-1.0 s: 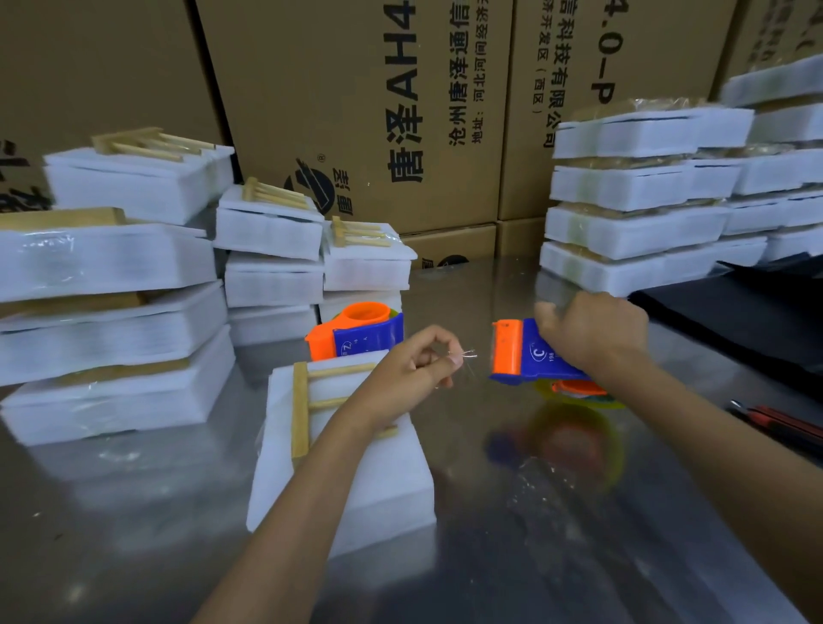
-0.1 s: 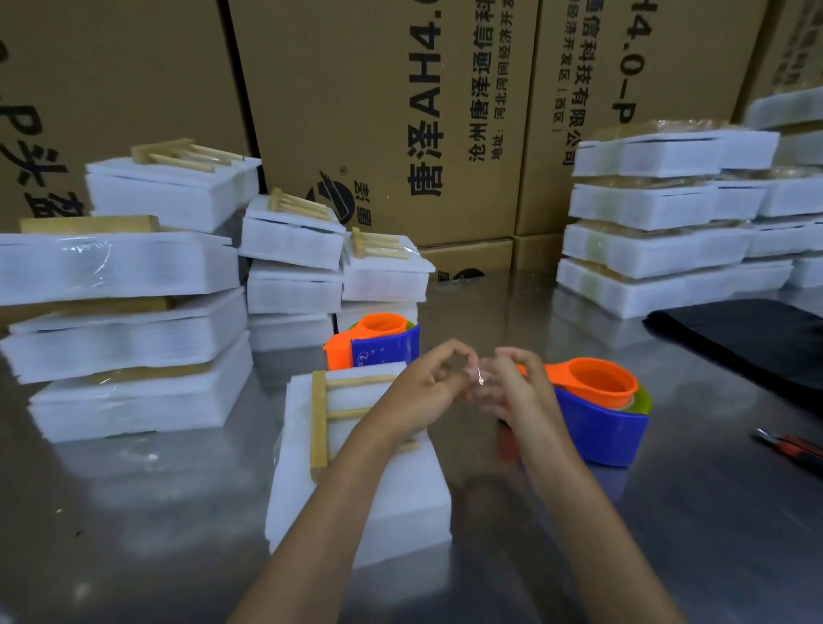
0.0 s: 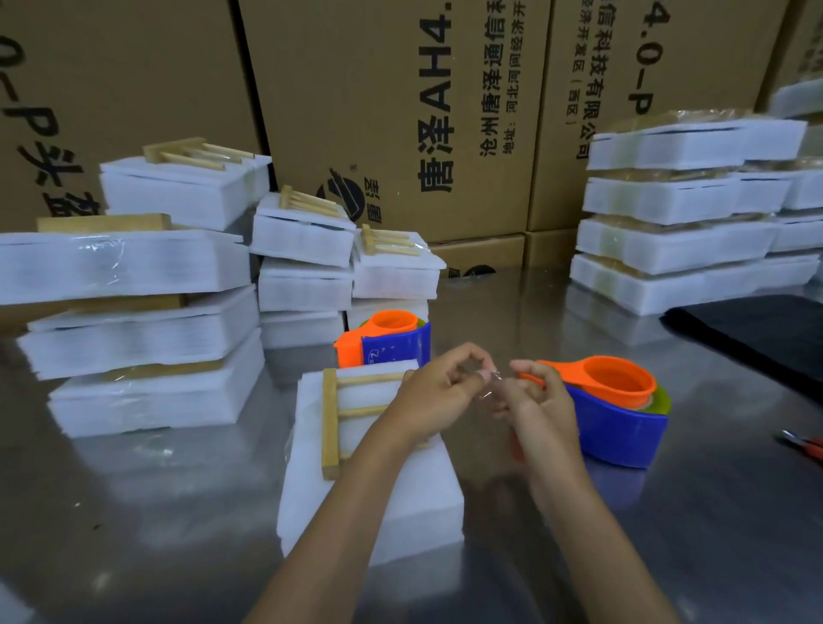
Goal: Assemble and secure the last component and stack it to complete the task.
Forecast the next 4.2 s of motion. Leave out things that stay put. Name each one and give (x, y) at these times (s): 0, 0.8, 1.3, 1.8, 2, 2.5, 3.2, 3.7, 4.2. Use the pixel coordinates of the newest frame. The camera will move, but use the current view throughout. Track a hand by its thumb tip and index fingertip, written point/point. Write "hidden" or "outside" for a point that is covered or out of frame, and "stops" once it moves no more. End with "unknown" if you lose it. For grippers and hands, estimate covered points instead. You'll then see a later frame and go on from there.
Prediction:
white foam stack with wooden peg rack: (373, 457) (373, 457) (375, 463) (358, 407) (364, 424) (378, 414) (357, 402) (485, 284) (491, 289)
strip of clear tape: (494, 383) (380, 407) (379, 407) (365, 376) (367, 395) (380, 384) (360, 377) (487, 236) (489, 266)
left hand: (489, 370)/(496, 374) (285, 429)/(295, 422) (314, 425)/(315, 408) (318, 410)/(272, 355) (314, 438)/(320, 381) (315, 422)/(333, 384) (277, 381)/(336, 372) (351, 319)/(377, 327) (338, 390)/(345, 389)
right hand: (498, 382)/(507, 364) (437, 440)/(457, 413) (436, 413)/(416, 418) (411, 428)/(423, 370) (423, 440)/(410, 393) (431, 416)/(425, 385) (408, 429)/(419, 370) (535, 298)/(524, 289) (506, 270)/(513, 278)

